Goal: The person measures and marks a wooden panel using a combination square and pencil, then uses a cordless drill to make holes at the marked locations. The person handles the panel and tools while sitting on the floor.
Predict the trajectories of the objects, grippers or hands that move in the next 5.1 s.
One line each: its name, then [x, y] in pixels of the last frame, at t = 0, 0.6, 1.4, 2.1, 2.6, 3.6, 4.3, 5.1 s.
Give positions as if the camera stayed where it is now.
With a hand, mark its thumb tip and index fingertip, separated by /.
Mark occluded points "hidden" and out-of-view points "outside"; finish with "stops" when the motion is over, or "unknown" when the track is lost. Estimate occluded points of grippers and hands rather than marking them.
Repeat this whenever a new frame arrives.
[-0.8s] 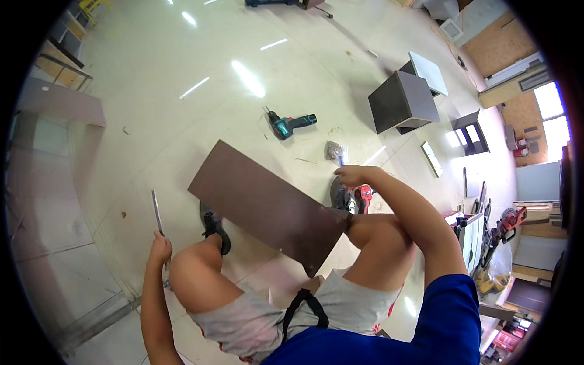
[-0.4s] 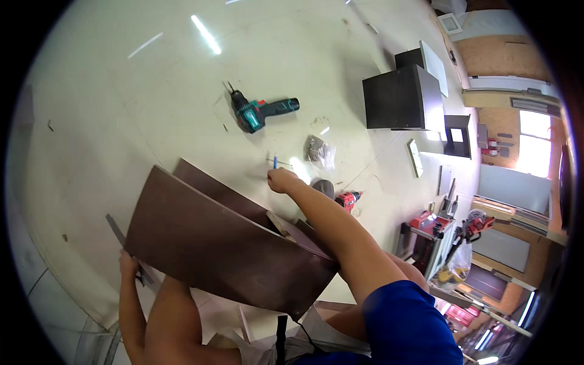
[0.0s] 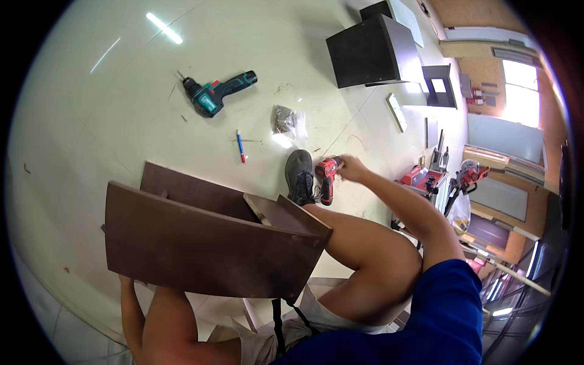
red cordless drill: [327, 175] [340, 173] outside outside [153, 331] [166, 327] [170, 332] [173, 334]
dark brown wooden panel assembly: [212, 245] [212, 245] [212, 245] [235, 250] [219, 283] [197, 269] stops
left hand: [132, 252]/[123, 242] [96, 306]/[95, 306] outside [170, 363]/[155, 346] [171, 342]/[163, 325] [185, 343]/[173, 324] [186, 347]/[171, 323] [188, 342]/[163, 316]
right hand: [330, 172]/[332, 166] [336, 188]/[341, 183] [240, 302]/[232, 280] [297, 257]/[299, 242] [271, 202]/[257, 189] [209, 256]/[202, 250] [208, 258]/[202, 253] [206, 258]/[200, 254]

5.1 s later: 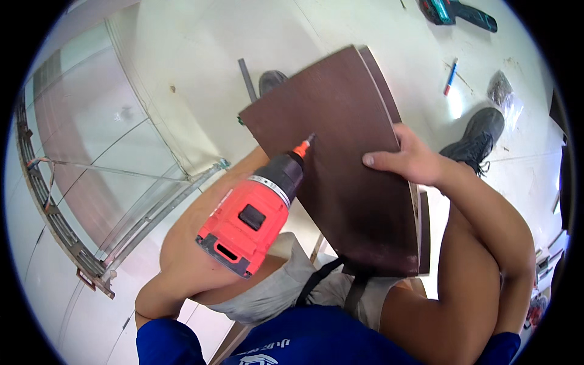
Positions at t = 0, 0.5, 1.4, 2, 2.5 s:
red cordless drill: [251, 214] [226, 195] [218, 196] [220, 194] [233, 198]
dark brown wooden panel assembly: [345, 162] [354, 172] stops
left hand: [261, 239]/[259, 189] [231, 226]/[240, 209] [239, 232]/[241, 211] [238, 229]/[243, 212] [244, 229]/[248, 215]

